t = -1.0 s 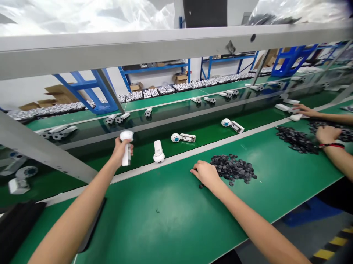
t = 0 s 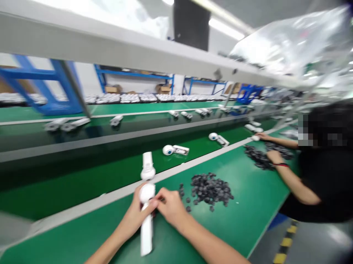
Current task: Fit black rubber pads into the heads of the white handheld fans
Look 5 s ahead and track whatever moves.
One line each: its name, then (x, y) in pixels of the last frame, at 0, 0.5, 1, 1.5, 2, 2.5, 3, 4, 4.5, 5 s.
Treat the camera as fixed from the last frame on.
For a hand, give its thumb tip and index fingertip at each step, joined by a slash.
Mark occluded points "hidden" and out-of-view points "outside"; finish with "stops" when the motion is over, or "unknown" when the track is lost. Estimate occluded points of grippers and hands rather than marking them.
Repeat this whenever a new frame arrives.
white handheld fan: (147, 216) (147, 213) (146, 210) (140, 224) (138, 215) (142, 198) (146, 201) (155, 198) (152, 191) (149, 186)

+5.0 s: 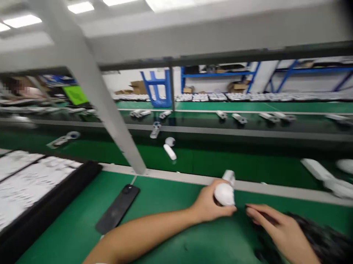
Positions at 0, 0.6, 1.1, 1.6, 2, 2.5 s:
white handheld fan: (226, 189) (231, 193) (234, 194) (232, 195) (231, 188) (235, 184)
small black rubber pad: (247, 207) (238, 211) hidden hidden hidden hidden
left hand: (238, 215)/(230, 186) (236, 218)/(236, 191) (246, 224)/(236, 192) (240, 212)/(236, 193) (239, 209)/(236, 191) (240, 221)/(245, 199)
right hand: (251, 213)/(248, 211) (241, 213)/(240, 218) (242, 211)/(249, 224) (271, 219)/(265, 218) (257, 222)/(256, 226) (242, 210)/(242, 216)

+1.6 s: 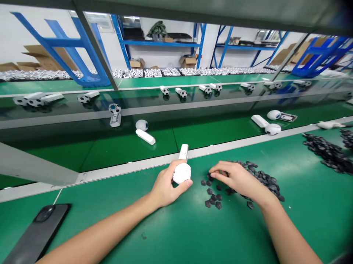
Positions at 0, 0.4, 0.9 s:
white handheld fan: (182, 167) (181, 160) (184, 156)
left hand: (189, 180)/(186, 164) (189, 177)/(186, 162) (190, 188)/(192, 167)
right hand: (213, 174)/(210, 175) (204, 181)/(204, 184) (189, 178)/(191, 182)

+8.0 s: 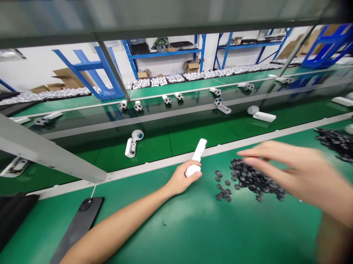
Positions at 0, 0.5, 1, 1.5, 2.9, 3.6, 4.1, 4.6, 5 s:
white handheld fan: (196, 160) (193, 158) (187, 151) (187, 151) (201, 162) (232, 176) (207, 231) stops
black smartphone: (79, 228) (79, 228) (79, 228) (79, 228) (79, 228) (79, 228) (87, 218) (80, 215) (83, 229)
left hand: (201, 174)/(201, 166) (198, 171)/(199, 160) (197, 171)/(187, 149) (197, 170)/(193, 158) (202, 180)/(198, 167) (165, 152)/(158, 142) (98, 221)/(86, 209) (88, 221)/(68, 218) (31, 246)/(87, 211)

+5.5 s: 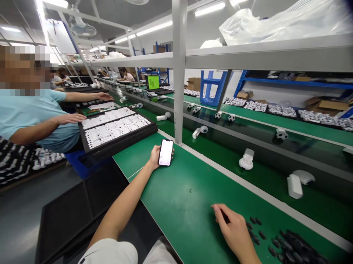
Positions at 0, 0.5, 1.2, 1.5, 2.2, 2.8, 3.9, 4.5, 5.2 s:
white handheld fan: (199, 131) (199, 131) (199, 131) (199, 131) (242, 143) (257, 219) (237, 220) (214, 189) (217, 194)
black smartphone: (165, 153) (166, 153) (156, 148) (169, 146) (165, 149) stops
left hand: (162, 146)/(172, 145) (162, 146)/(172, 146) (160, 140)/(156, 136) (174, 148)/(169, 141) (236, 139)/(233, 136) (238, 236)/(248, 201) (237, 236)/(240, 227) (229, 183)/(234, 181) (237, 201)/(235, 189)
right hand: (217, 207)/(212, 211) (215, 208)/(211, 212) (250, 200)/(243, 203) (263, 209)/(258, 209) (262, 205)/(257, 203) (255, 208)/(256, 198) (264, 212)/(257, 210) (235, 200)/(233, 200) (235, 202)/(237, 211)

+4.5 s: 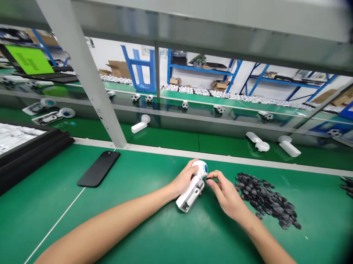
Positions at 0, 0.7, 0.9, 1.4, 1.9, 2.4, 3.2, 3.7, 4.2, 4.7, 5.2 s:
white handheld fan: (192, 186) (193, 196) (191, 193) (182, 191) (190, 172) (187, 175) (183, 190) (184, 177) (183, 175) (184, 167) (188, 168)
small black rubber pad: hidden hidden hidden hidden hidden hidden hidden hidden hidden (210, 186) (202, 184)
left hand: (198, 166)/(199, 161) (211, 180)/(203, 168) (211, 180)/(203, 167) (208, 176)/(203, 168) (207, 182)/(206, 161) (211, 195)/(206, 165) (212, 209)/(215, 190) (204, 198)/(215, 184) (203, 195)/(207, 177) (201, 187)/(197, 167) (205, 196)/(200, 168)
right hand: (209, 180)/(206, 180) (208, 180)/(212, 187) (212, 177)/(211, 182) (219, 188)/(223, 190) (220, 178)/(216, 181) (207, 184)/(212, 188) (224, 179)/(223, 185) (218, 199)/(221, 198) (213, 193)/(214, 192) (212, 187)/(210, 190) (201, 188)/(205, 189)

